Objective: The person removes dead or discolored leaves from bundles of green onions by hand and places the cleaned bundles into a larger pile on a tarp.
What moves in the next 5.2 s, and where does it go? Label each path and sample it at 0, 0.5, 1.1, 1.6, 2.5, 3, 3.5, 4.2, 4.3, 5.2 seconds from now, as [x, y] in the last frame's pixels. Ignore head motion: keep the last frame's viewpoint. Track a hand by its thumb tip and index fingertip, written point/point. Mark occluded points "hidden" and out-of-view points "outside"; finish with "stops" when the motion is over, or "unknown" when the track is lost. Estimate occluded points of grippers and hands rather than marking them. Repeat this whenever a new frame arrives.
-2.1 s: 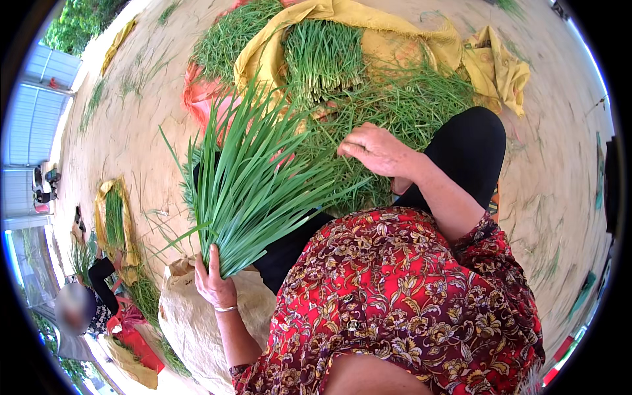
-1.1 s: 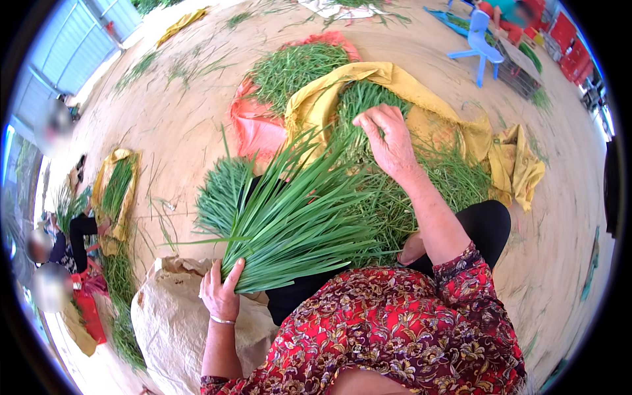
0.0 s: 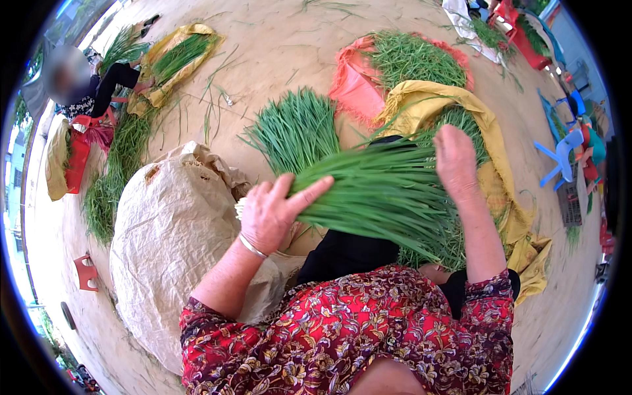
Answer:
bunch of cleaned dark green onions: [354, 191] [245, 103] [301, 136] [316, 130] hidden hidden hidden hidden hidden hidden
bunch of green onions with pale stem ends: hidden hidden hidden [460, 145] [461, 145] [471, 145] [471, 154] [492, 157] [511, 154] [425, 195]
left hand: [285, 199]/[320, 175] [274, 138]/[259, 124] [317, 165]/[281, 155] [358, 139]/[348, 120] [436, 166]/[440, 165] [420, 148]/[428, 145] [430, 157]/[432, 153] [438, 174]/[448, 172] [441, 172]/[451, 171] [430, 170]/[432, 177]
right hand: [441, 142]/[444, 140] [436, 215]/[434, 213] [435, 208]/[434, 211] [439, 150]/[450, 167] [456, 164]/[453, 167] [468, 168]/[470, 165] [465, 179]/[457, 178] [488, 181]/[483, 179] [506, 182]/[500, 180] [424, 241]/[439, 215]

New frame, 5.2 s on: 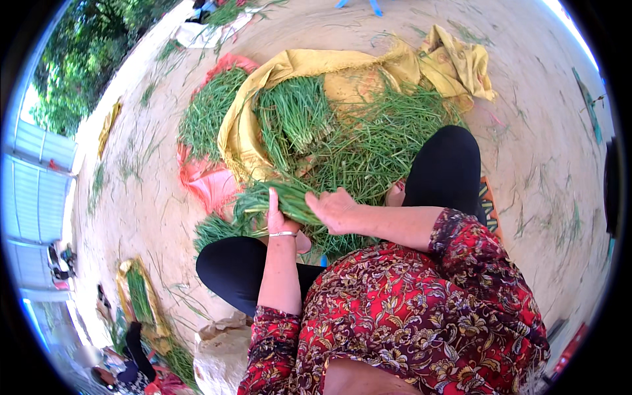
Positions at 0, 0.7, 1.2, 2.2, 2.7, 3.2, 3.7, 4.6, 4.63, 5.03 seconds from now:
bunch of green onions with pale stem ends: [289, 202] [243, 201] [200, 212] [317, 172] [333, 109] [313, 186] [288, 162] [307, 162] [307, 163] [297, 165]
left hand: [270, 187]/[285, 179] [232, 194]/[237, 188] [224, 201]/[219, 191] [334, 210]/[335, 201] [291, 171]/[292, 165] [286, 180]/[317, 162] [314, 196]/[315, 176] [330, 202]/[328, 183] [331, 202]/[328, 183] [319, 200]/[321, 184]
right hand: [333, 221]/[316, 195] [297, 221]/[291, 178] [344, 161]/[339, 135] [323, 211]/[318, 188] [321, 133]/[329, 124] [319, 218]/[299, 214] [285, 154]/[273, 137] [295, 121]/[308, 120] [294, 122]/[308, 123] [357, 42]/[360, 46]

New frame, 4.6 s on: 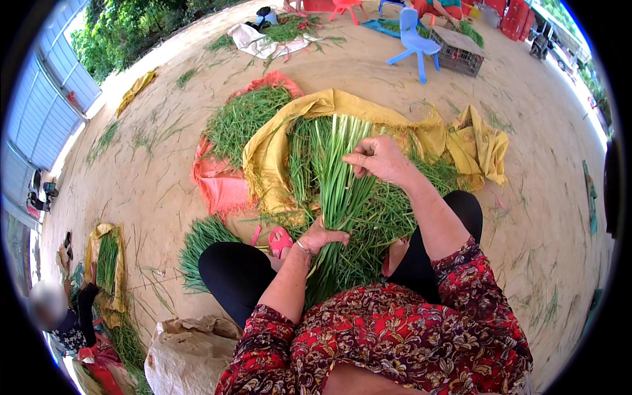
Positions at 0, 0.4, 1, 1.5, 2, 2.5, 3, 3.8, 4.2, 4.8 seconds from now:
bunch of green onions with pale stem ends: [339, 197] [329, 196] [332, 196] [328, 194] [325, 196] [329, 200] [319, 195] [318, 197] [317, 197] [334, 204]
left hand: [348, 238]/[349, 221] [339, 233]/[342, 221] [340, 239]/[346, 226] [336, 236]/[343, 216] [337, 235]/[343, 213] [333, 244]/[342, 224] [327, 233]/[329, 219] [324, 234]/[327, 222] [321, 235]/[325, 221] [328, 247]/[335, 228]
right hand: [346, 158]/[356, 163] [419, 109]/[419, 113] [352, 163]/[372, 141] [365, 139]/[365, 146] [351, 149]/[354, 137] [357, 165]/[362, 157] [345, 148]/[343, 145] [424, 98]/[418, 104] [421, 128]/[433, 121] [368, 172]/[362, 155]

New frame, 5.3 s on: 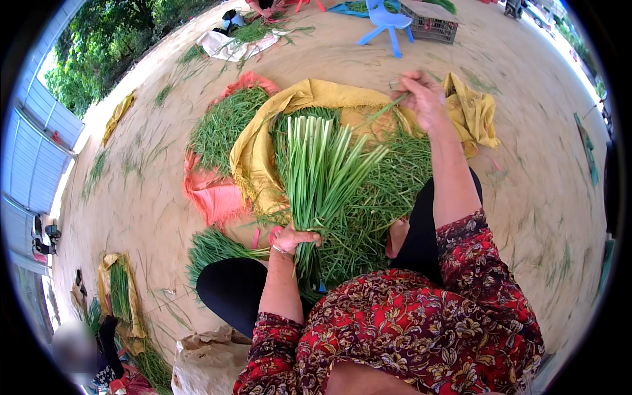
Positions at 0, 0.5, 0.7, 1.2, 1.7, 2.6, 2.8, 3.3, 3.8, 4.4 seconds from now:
bunch of green onions with pale stem ends: [315, 196] [311, 193] [310, 190] [311, 187] [322, 188] [333, 193] [330, 187] [333, 185] [335, 189] [339, 196]
left hand: [320, 235]/[321, 217] [318, 231]/[321, 218] [320, 228]/[323, 213] [328, 225]/[328, 202] [335, 223]/[329, 201] [336, 225]/[323, 193] [330, 225]/[317, 194] [326, 221]/[313, 192] [325, 220]/[317, 188] [327, 229]/[323, 196]
right hand: [405, 76]/[402, 73] [345, 151]/[350, 145] [372, 100]/[373, 103] [337, 137]/[335, 141] [334, 137]/[332, 137] [338, 157]/[339, 151] [375, 88]/[368, 89] [345, 140]/[346, 133] [357, 155]/[347, 142] [356, 173]/[346, 162]

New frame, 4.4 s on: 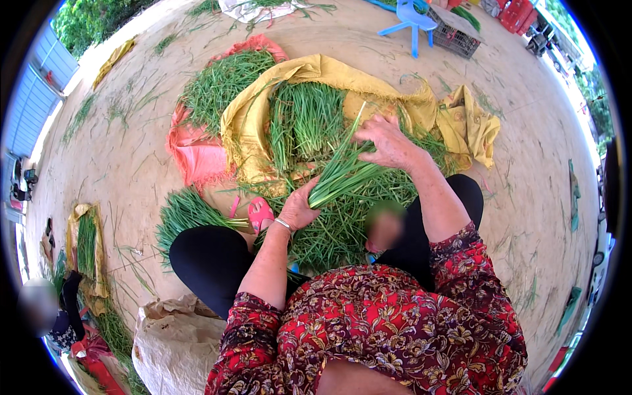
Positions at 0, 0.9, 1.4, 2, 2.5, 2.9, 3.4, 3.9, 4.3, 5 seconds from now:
bunch of green onions with pale stem ends: [337, 179] [340, 183] [330, 175] [342, 184] [345, 182] [340, 175] [340, 170] [314, 162] [335, 174] [334, 164]
left hand: [319, 210]/[320, 175] [327, 215]/[323, 179] [319, 212]/[309, 177] [327, 211]/[328, 179] [329, 214]/[328, 181] [327, 214]/[322, 180] [330, 209]/[322, 174] [320, 196]/[302, 170] [340, 208]/[332, 175] [333, 199]/[323, 171]
right hand: [364, 159]/[355, 145] [359, 146]/[361, 140] [459, 103]/[463, 101] [359, 157]/[367, 137] [376, 121]/[375, 119] [385, 110]/[376, 105] [371, 114]/[369, 121] [417, 129]/[428, 134] [352, 147]/[352, 137] [351, 138]/[357, 116]

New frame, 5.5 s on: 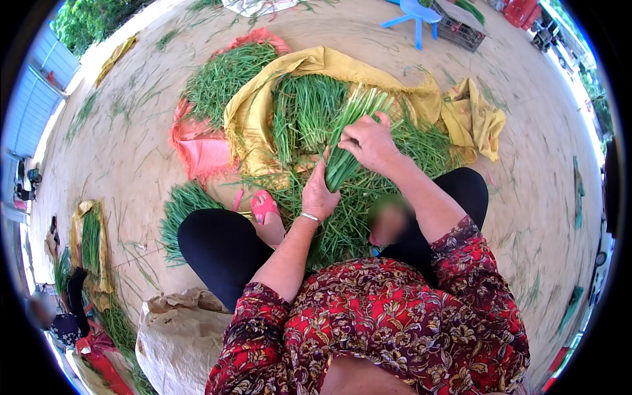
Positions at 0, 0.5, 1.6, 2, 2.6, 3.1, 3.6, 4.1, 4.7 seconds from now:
bunch of green onions with pale stem ends: [342, 161] [347, 158] [355, 175] [347, 157] [352, 127] [344, 147] [320, 153] [324, 161] [316, 159]
left hand: [339, 186]/[324, 148] [327, 194]/[317, 147] [325, 191]/[355, 158] [321, 187]/[324, 147] [328, 174]/[331, 141] [319, 183]/[329, 158] [334, 201]/[342, 189] [338, 210]/[341, 191] [332, 200]/[337, 184]
right hand: [343, 148]/[347, 143] [329, 171]/[331, 163] [356, 147]/[357, 145] [424, 91]/[421, 94] [331, 138]/[325, 133] [337, 148]/[328, 141] [354, 160]/[372, 150] [350, 110]/[349, 104] [337, 130]/[330, 115]

